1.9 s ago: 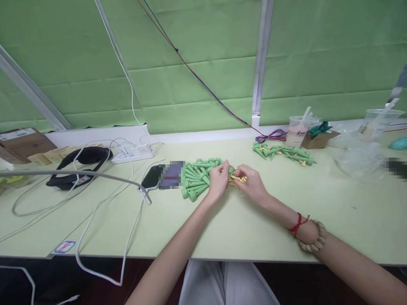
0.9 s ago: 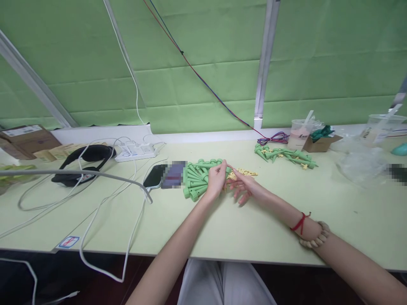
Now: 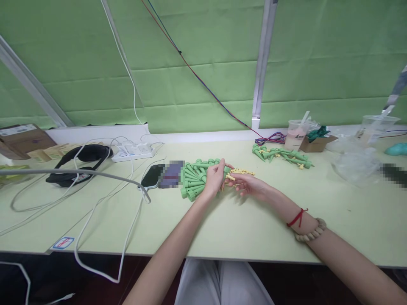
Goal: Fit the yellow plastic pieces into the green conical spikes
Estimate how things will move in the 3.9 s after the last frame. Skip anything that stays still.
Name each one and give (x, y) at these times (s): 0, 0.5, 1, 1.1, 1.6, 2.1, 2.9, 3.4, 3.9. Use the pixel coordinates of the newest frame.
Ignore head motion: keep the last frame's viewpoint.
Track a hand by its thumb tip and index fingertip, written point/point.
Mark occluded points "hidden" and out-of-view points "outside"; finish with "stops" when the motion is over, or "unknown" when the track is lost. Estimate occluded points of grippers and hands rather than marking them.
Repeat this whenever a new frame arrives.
green conical spike: (226, 170) (227, 170) (225, 169) (224, 169) (230, 173) (225, 170) (226, 172) (226, 172) (202, 164)
right hand: (228, 174)/(227, 180) (227, 178)/(226, 182) (226, 179)/(233, 180) (227, 173)/(228, 177) (223, 185)/(236, 181) (229, 175)/(227, 179) (226, 181)/(230, 184) (226, 183)/(233, 184) (235, 172)/(238, 171)

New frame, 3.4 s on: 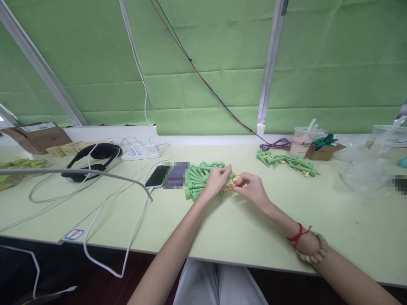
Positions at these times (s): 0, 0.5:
green conical spike: (231, 175) (207, 166)
left hand: (232, 164)/(231, 179) (212, 159)/(213, 167)
right hand: (230, 186)/(237, 188) (240, 175)/(242, 175)

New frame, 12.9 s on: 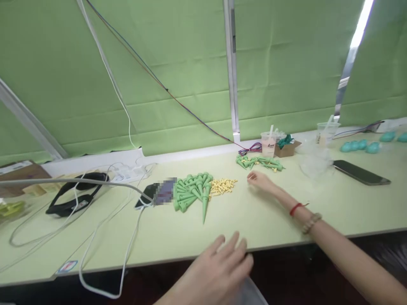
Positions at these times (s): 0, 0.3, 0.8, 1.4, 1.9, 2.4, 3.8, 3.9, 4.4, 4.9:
green conical spike: hidden hidden hidden (214, 176) (204, 179) (220, 183) (209, 183) stops
left hand: (240, 279)/(250, 257) (221, 200)/(226, 187) (235, 198)/(241, 191) (225, 185)/(230, 185) (209, 178)/(214, 180) (225, 184)/(224, 181) (214, 176)/(216, 179) (214, 176)/(217, 179) stops
right hand: (249, 179)/(248, 178) (253, 177)/(249, 174) (264, 172)/(260, 169) (225, 169)/(225, 173) (215, 181)/(218, 181) (221, 176)/(228, 190) (215, 183)/(220, 186) (215, 183)/(220, 187) (216, 184)/(217, 185) (215, 187)/(220, 188)

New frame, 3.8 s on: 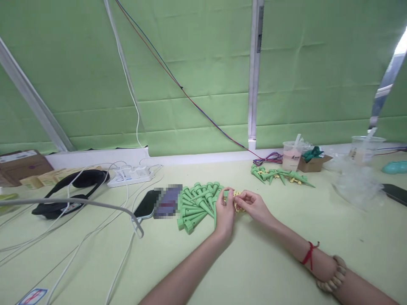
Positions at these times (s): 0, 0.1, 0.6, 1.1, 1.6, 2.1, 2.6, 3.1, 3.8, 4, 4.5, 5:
green conical spike: (226, 197) (226, 197) (227, 195) (226, 196) (225, 195) (223, 196) (223, 194) (218, 192) (233, 196) (234, 196) (237, 198) (229, 193)
left hand: (233, 189)/(234, 192) (233, 189)/(234, 193) (230, 188)/(237, 195) (232, 190)/(236, 196) (231, 190)/(235, 195) (229, 190)/(233, 194) (229, 190)/(232, 194) (223, 187)/(229, 191) (229, 190)/(236, 194) (233, 190)/(239, 195) (236, 190)/(244, 197) (229, 187)/(235, 193)
right hand: (235, 198)/(238, 203) (234, 199)/(239, 203) (234, 199)/(235, 200) (234, 203)/(238, 204) (235, 201)/(236, 201) (234, 201)/(233, 199) (234, 201)/(231, 198) (240, 193)/(237, 194) (235, 202)/(239, 206) (236, 194)/(235, 201) (240, 203)/(239, 205) (234, 204)/(240, 213)

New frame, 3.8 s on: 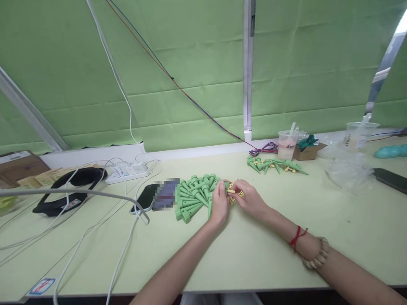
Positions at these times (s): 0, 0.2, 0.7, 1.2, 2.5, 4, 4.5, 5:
green conical spike: (226, 186) (228, 186) (230, 189) (223, 184) (232, 194) hidden (223, 190) (220, 188)
small yellow plastic piece: (231, 191) (233, 193) (233, 195) hidden (237, 230) hidden hidden hidden
left hand: (223, 181)/(230, 185) (226, 181)/(232, 185) (229, 181)/(237, 187) (222, 179)/(229, 184) (232, 183)/(236, 203) unknown
right hand: (228, 193)/(233, 196) (230, 185)/(229, 191) (233, 193)/(233, 195) (228, 194)/(234, 203) (230, 202)/(234, 208) (237, 196)/(236, 196) (224, 200)/(232, 198) (229, 192)/(229, 195)

